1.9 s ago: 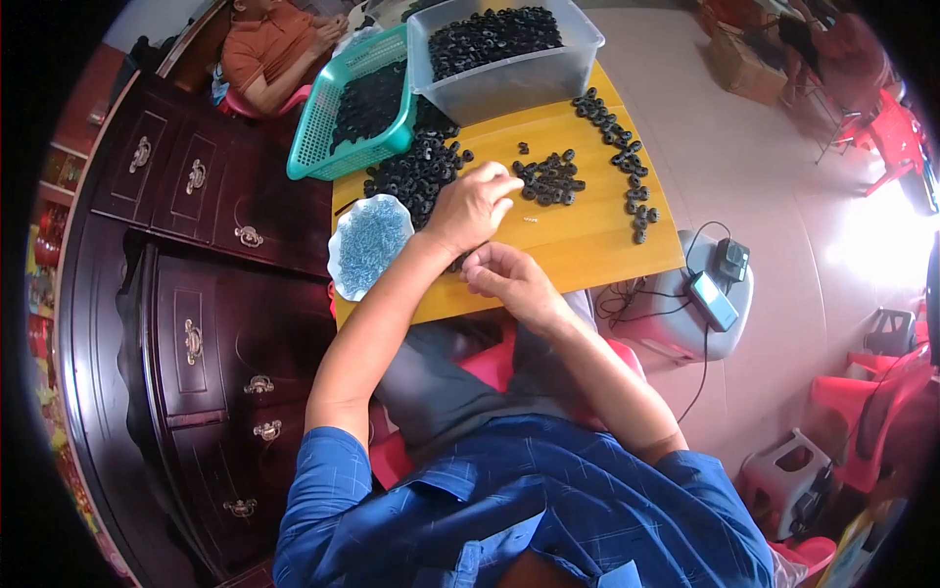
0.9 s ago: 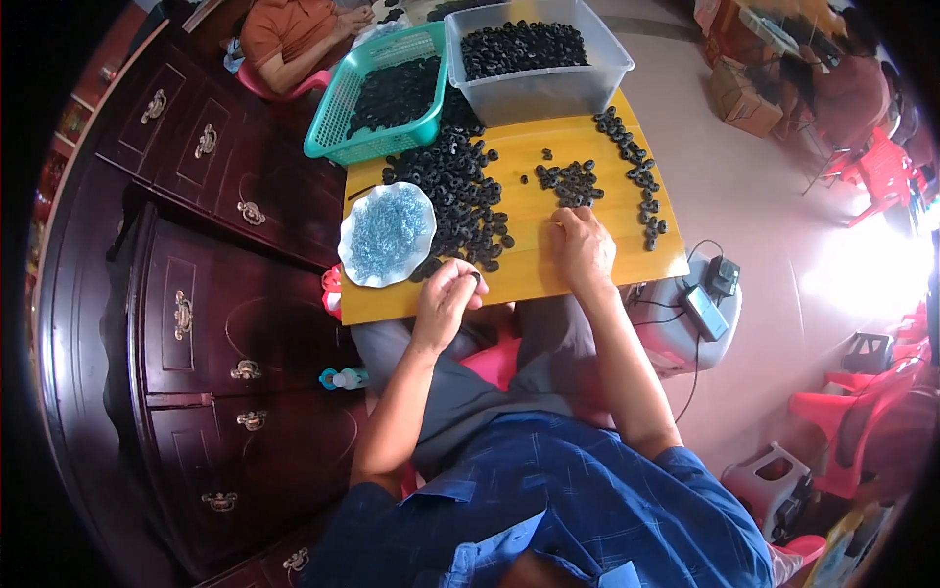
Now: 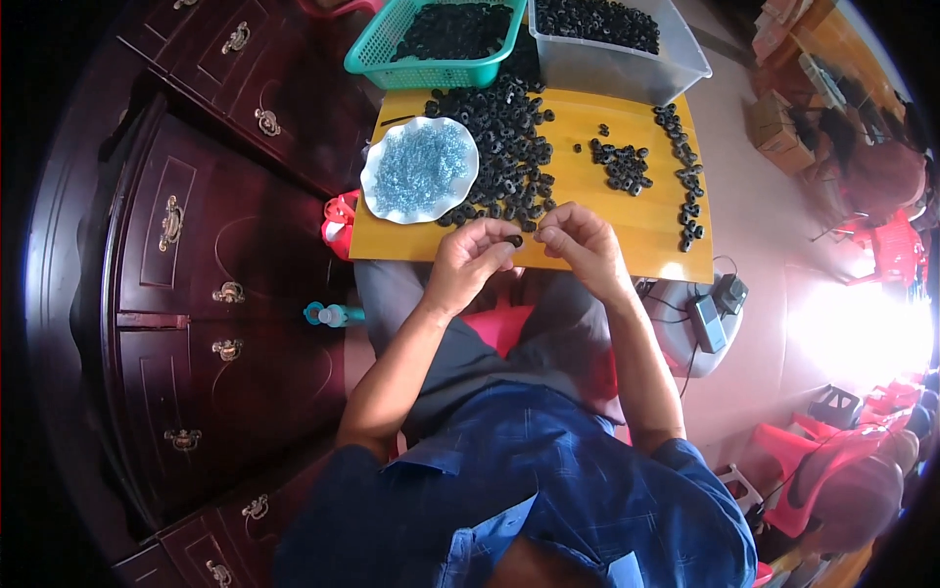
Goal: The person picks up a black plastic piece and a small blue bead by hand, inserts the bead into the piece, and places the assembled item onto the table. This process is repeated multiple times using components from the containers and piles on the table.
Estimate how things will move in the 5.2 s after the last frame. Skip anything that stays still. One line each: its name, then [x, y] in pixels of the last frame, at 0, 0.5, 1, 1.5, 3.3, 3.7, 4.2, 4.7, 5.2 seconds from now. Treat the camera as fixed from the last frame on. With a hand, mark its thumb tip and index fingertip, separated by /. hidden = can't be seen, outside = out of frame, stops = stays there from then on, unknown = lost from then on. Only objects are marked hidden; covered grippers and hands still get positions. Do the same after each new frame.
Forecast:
left hand: [510, 247]/[516, 234] [515, 259]/[519, 249] [512, 252]/[517, 242] [513, 258]/[518, 248] [498, 247]/[500, 237] [499, 243]/[503, 234] [499, 245]/[501, 236] [500, 250]/[502, 243] [502, 257]/[502, 253]
right hand: [545, 231]/[544, 229] [535, 246]/[540, 243] [537, 249]/[540, 246] [532, 255]/[537, 252] [604, 134]/[610, 129] [572, 173]/[570, 167] [523, 236]/[518, 232] [519, 247]/[518, 243] [517, 255]/[519, 248]

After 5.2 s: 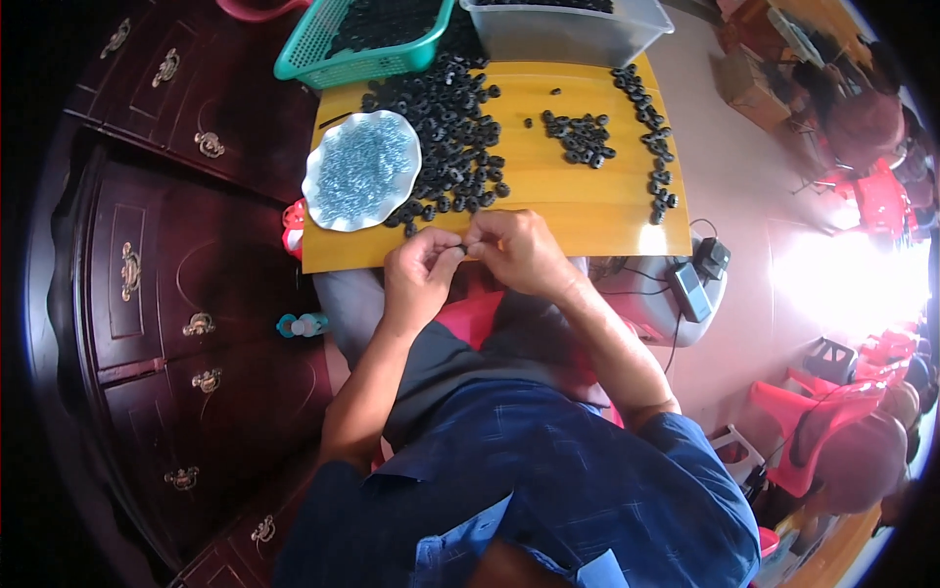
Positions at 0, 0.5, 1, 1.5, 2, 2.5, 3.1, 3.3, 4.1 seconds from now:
black oval plastic piece: [463, 248] [450, 238] [450, 226] [452, 223] [451, 227] [456, 225] [448, 237] stops
left hand: [459, 251]/[459, 247] [444, 240]/[443, 234] [446, 229]/[450, 212] [457, 242]/[458, 201] [458, 243]/[459, 203] [461, 242]/[466, 199] [451, 247]/[455, 227] [438, 246]/[446, 235] [444, 241]/[440, 231]
right hand: [474, 247]/[476, 240] [458, 242]/[458, 238] [457, 239]/[453, 242] [464, 221]/[459, 230] [464, 225]/[453, 229] [468, 223]/[457, 227] [458, 239]/[455, 255] [454, 243]/[454, 251] [460, 239]/[465, 239]

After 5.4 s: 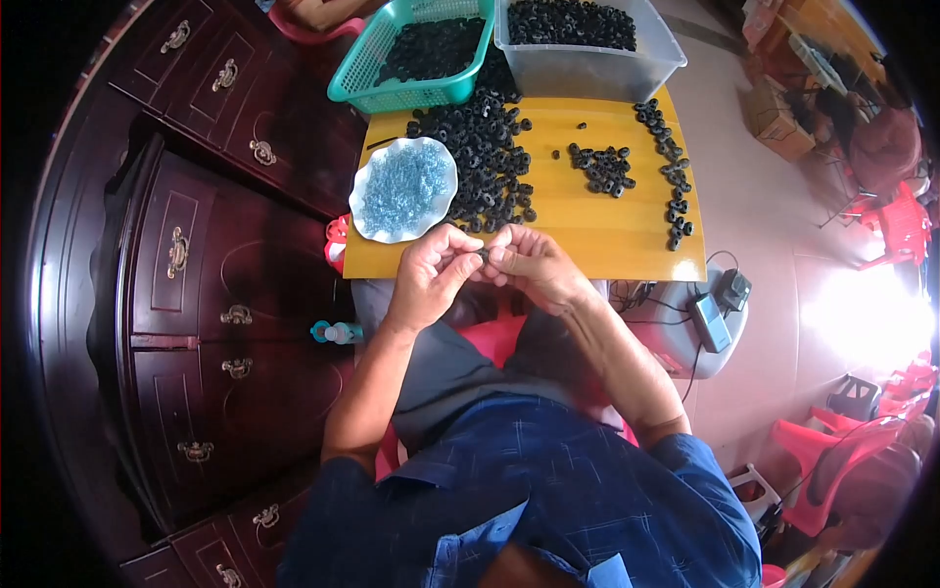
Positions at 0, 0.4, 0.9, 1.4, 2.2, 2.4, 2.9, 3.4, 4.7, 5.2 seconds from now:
black oval plastic piece: [483, 254] [480, 250] [483, 241] [478, 229] [445, 253] [448, 254] [439, 255] [435, 225] hidden hidden
left hand: [477, 257]/[476, 251] [475, 252]/[481, 241] [488, 254]/[491, 221] [489, 238]/[485, 216] [460, 266]/[456, 240] [463, 267]/[459, 241] [454, 268]/[448, 241] [444, 239]/[444, 212] [431, 195]/[433, 166] [419, 188]/[426, 170]
right hand: [495, 251]/[496, 254] [486, 255]/[482, 255] [496, 237]/[484, 241] [519, 220]/[492, 228] [571, 119]/[568, 111] [548, 137]/[545, 125] [580, 120]/[577, 115] [563, 135]/[560, 126] [539, 180]/[537, 172] [532, 183]/[528, 176]

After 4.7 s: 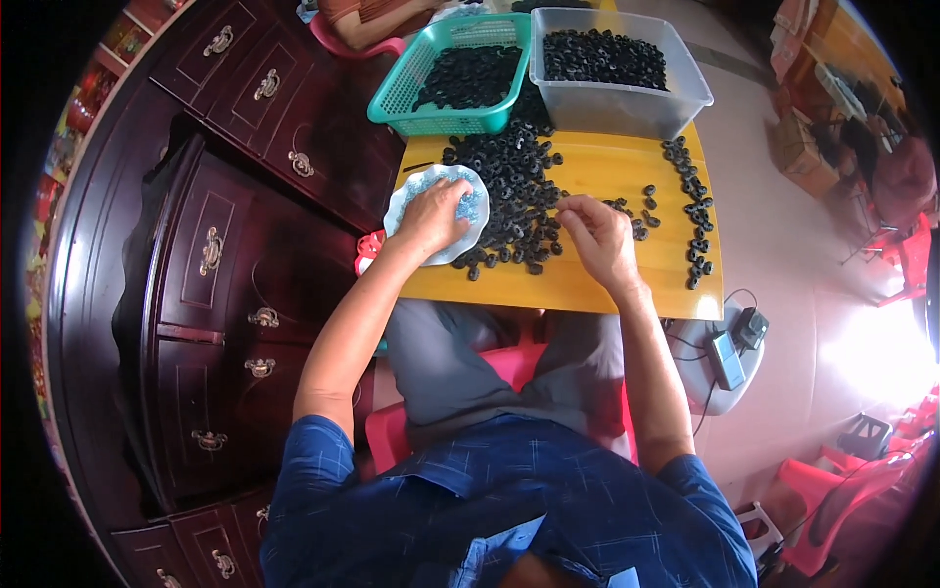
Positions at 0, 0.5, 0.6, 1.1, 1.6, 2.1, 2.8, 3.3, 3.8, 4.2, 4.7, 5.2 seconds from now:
black oval plastic piece: hidden hidden hidden hidden [489, 153] [541, 148] [590, 145] [623, 78] hidden hidden hidden hidden
pinch of small blue beads: hidden hidden hidden [451, 203] [481, 152] [601, 149] stops
left hand: [463, 221]/[467, 193] [452, 213]/[460, 196] [453, 212]/[460, 196] [452, 213]/[457, 200] [495, 158]/[499, 143] [554, 143]/[554, 132] [592, 151]/[591, 142] [616, 83]/[630, 72] [556, 150]/[563, 128] [541, 151]/[545, 138] [564, 162]/[565, 159] [584, 168]/[586, 167]
right hand: [567, 214]/[565, 207] [560, 218]/[557, 211] [557, 220]/[555, 212] [557, 223]/[552, 215] [555, 222]/[552, 216] [559, 224]/[555, 219] [542, 240]/[546, 243] [544, 240]/[543, 236] [542, 240]/[546, 243] [542, 242]/[541, 240] [545, 240]/[549, 243] [546, 238]/[549, 244]

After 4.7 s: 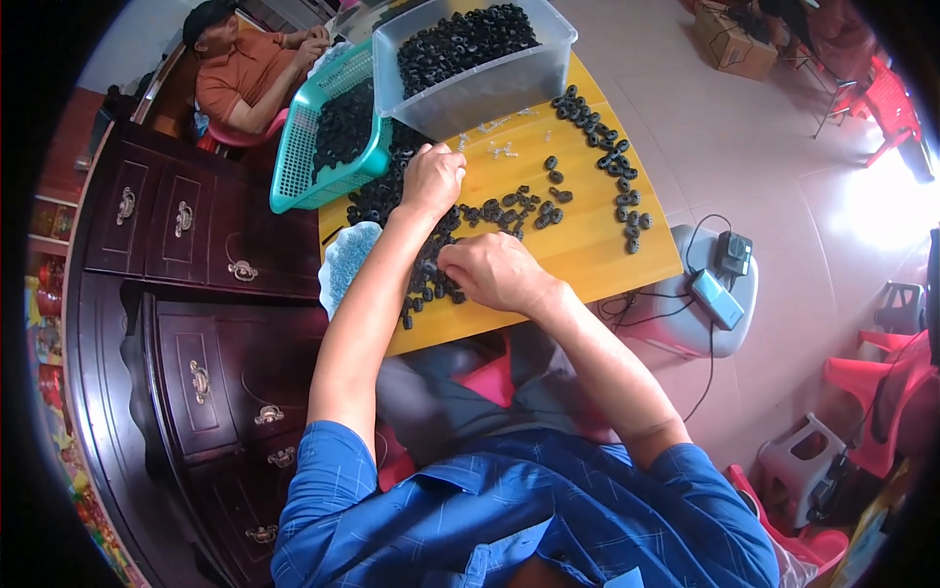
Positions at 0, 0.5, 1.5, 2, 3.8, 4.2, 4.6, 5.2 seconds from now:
black oval plastic piece: hidden hidden hidden hidden [456, 287] [444, 292] [448, 321] [467, 342]
left hand: [460, 170]/[461, 166] [481, 167]/[482, 165] [438, 318]/[434, 316] [437, 323]/[431, 321] [452, 298]/[444, 285] [444, 299]/[440, 292] [453, 328]/[449, 318] [467, 349]/[466, 339]
right hand: [452, 269]/[459, 269] [453, 266]/[460, 268] [522, 238]/[522, 226] [531, 239]/[536, 230] [464, 289]/[464, 276] [459, 299]/[456, 286] [540, 224]/[537, 218] [537, 222]/[540, 218]

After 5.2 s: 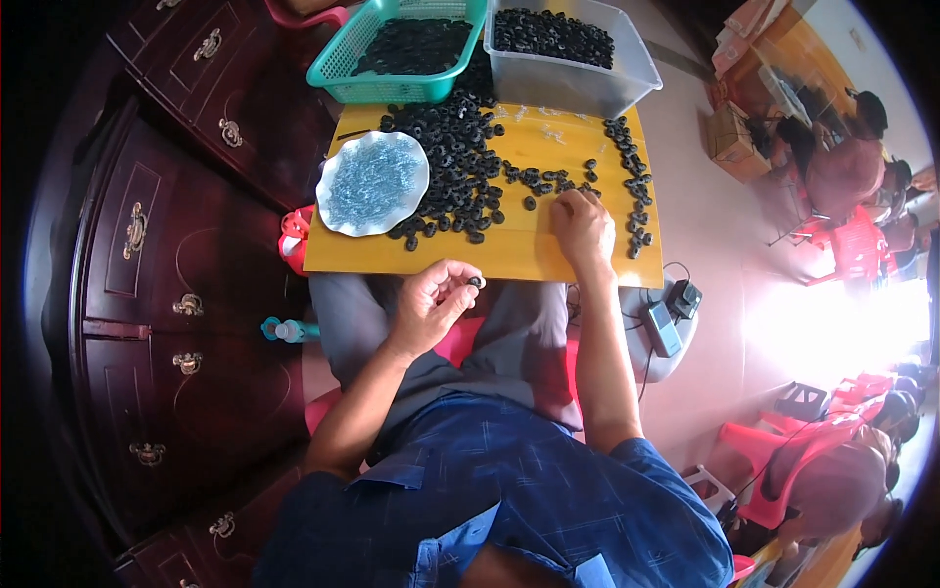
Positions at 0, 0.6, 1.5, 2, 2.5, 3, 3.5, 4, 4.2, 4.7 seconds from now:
black oval plastic piece: [474, 281] [471, 281] [478, 258] [474, 258] [471, 260] [462, 259] [467, 244] [471, 227] stops
left hand: [472, 288]/[474, 278] [469, 288]/[471, 278] [469, 262]/[468, 252] [465, 261]/[465, 251] [464, 264]/[461, 257] [457, 263]/[455, 259] [458, 241]/[461, 225] [465, 228]/[470, 214] [482, 244]/[481, 198] [479, 244]/[478, 210]
right hand: [561, 204]/[561, 203] [571, 219]/[576, 217] [497, 252]/[492, 246] [491, 252]/[487, 248] [483, 260]/[482, 255] [472, 257]/[472, 254] [463, 254]/[456, 256] [476, 233]/[466, 241] [485, 220]/[471, 226] [486, 218]/[467, 226]

